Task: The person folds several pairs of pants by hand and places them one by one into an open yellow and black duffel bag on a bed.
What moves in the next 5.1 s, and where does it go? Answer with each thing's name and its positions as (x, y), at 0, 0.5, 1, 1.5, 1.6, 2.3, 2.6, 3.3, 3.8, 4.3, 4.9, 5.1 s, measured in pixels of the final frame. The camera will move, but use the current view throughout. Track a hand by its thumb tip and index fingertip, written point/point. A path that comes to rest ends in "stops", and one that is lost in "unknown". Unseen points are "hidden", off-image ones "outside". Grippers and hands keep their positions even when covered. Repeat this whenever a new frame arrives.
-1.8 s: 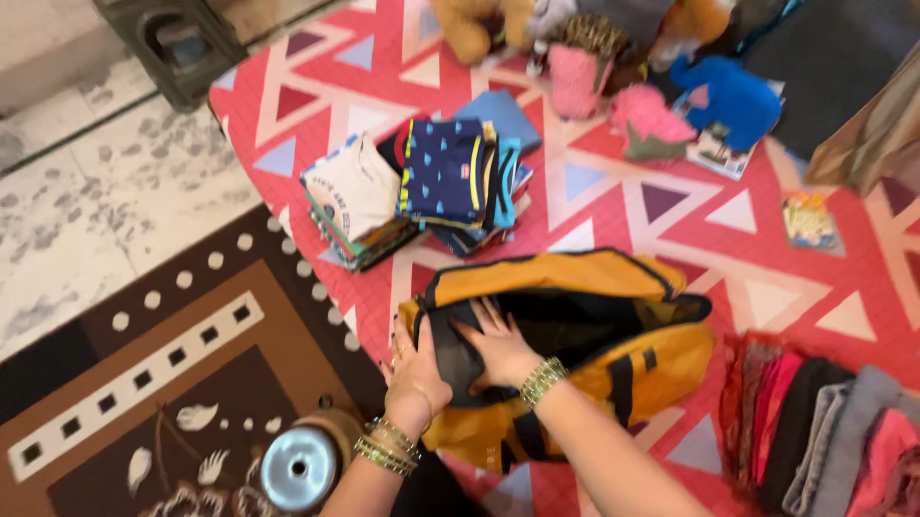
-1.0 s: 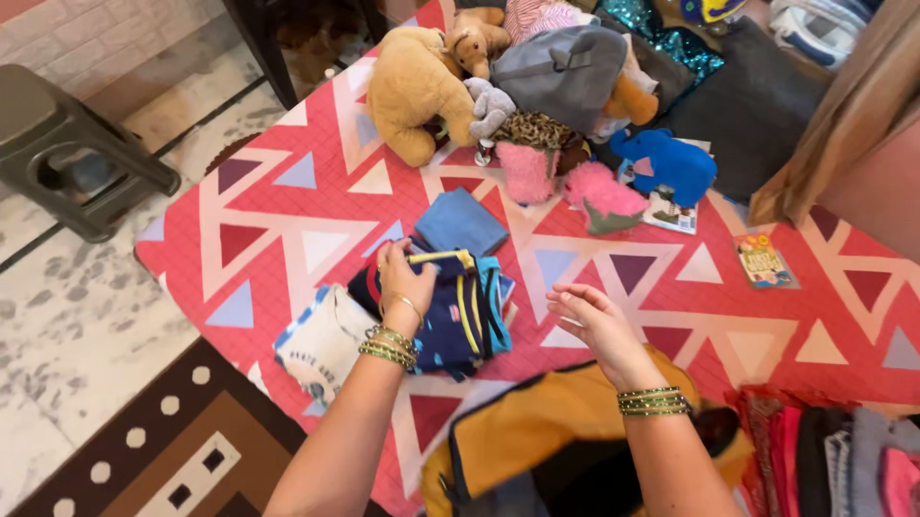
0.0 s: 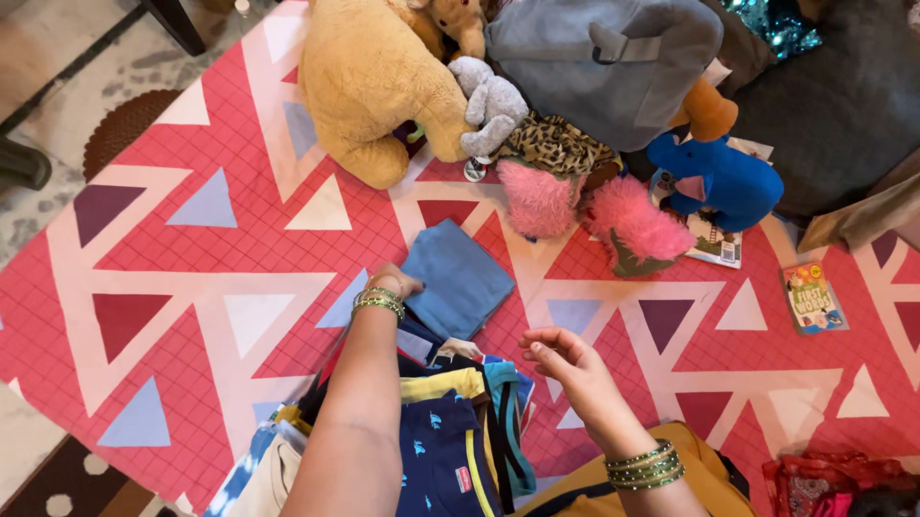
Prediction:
folded light blue pants: (456, 279) (458, 283) outside outside outside outside outside outside outside outside stops
navy patterned shirt with yellow trim: (443, 460) (443, 460) (443, 460) (443, 460) (443, 460) (443, 460) (443, 460) (443, 460) (443, 460) (443, 460) (443, 460) (395, 447)
yellow and black duffel bag: (647, 485) (647, 485) (647, 485) (572, 511) outside outside outside outside outside outside stops
left hand: (426, 286)/(396, 275) (458, 271)/(426, 262) outside/(637, 487) outside outside outside outside outside outside outside (365, 433)/(347, 413) (368, 411)/(352, 402)
right hand: (538, 348)/(527, 341) (567, 400)/(552, 386) outside/(683, 480) outside outside outside outside outside outside outside outside outside

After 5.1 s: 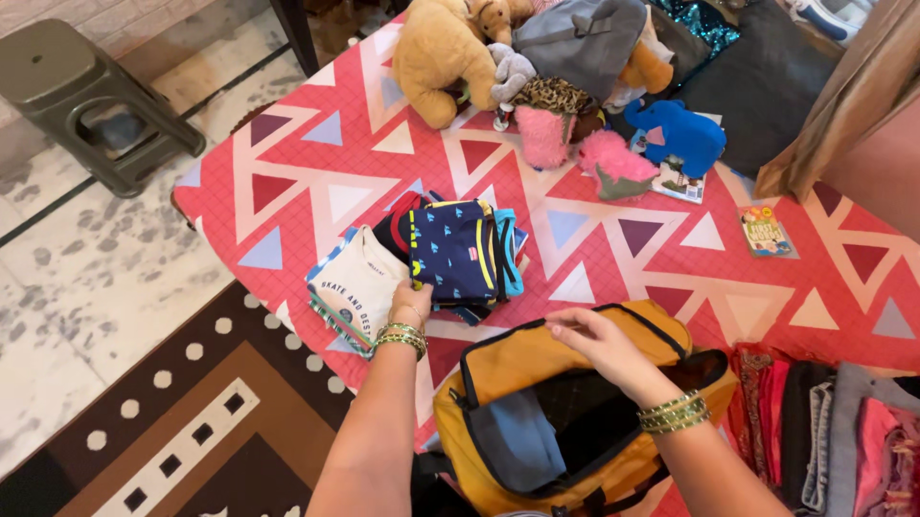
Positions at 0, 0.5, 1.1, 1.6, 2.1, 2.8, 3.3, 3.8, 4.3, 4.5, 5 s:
navy patterned shirt with yellow trim: (453, 250) (463, 242) (687, 358) (663, 422) (594, 386) (560, 397) (612, 408) stops
dark blue printed T-shirt: hidden hidden (449, 253) (449, 253) (449, 253) (449, 253) (449, 253) (438, 248) (567, 284) (664, 343) (617, 381)
yellow and black duffel bag: (578, 411) (578, 411) (578, 411) (591, 417) (598, 398) (600, 395) (605, 407) (605, 407) (605, 407) (605, 407) (606, 394)
left hand: (430, 284)/(418, 283) (455, 248)/(450, 246) (622, 392)/(617, 378) outside/(655, 507) (542, 354)/(556, 320) (545, 349)/(553, 323) (442, 298)/(434, 286) (421, 273)/(406, 282) (530, 290)/(534, 285) (617, 366)/(614, 354) (528, 339)/(553, 306)
right hand: (555, 332)/(548, 323) (581, 345)/(570, 338) (696, 356)/(690, 335) (650, 413)/(633, 400) (598, 382)/(588, 367) (572, 386)/(575, 364) (559, 337)/(548, 336) (556, 360)/(544, 356) (637, 321)/(581, 322) (693, 339)/(668, 324) (618, 385)/(607, 366)

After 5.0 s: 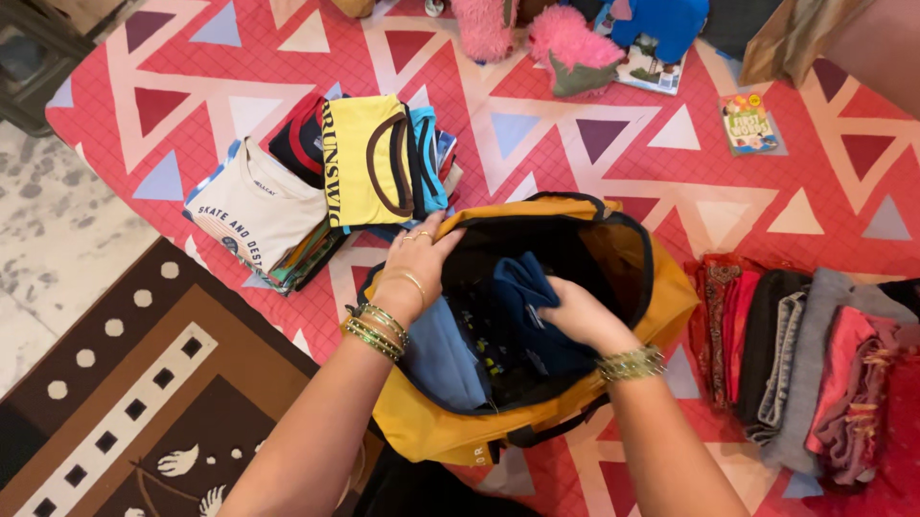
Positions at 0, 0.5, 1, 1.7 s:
dark blue printed T-shirt: (538, 313) (502, 334) (504, 338) (506, 313)
left hand: (432, 268)/(461, 231) (419, 274)/(457, 242) (422, 278)/(460, 248) (418, 282)/(457, 252)
right hand: (539, 317)/(531, 296) (511, 332)/(511, 309) (525, 330)/(531, 309) (466, 318)/(465, 299)

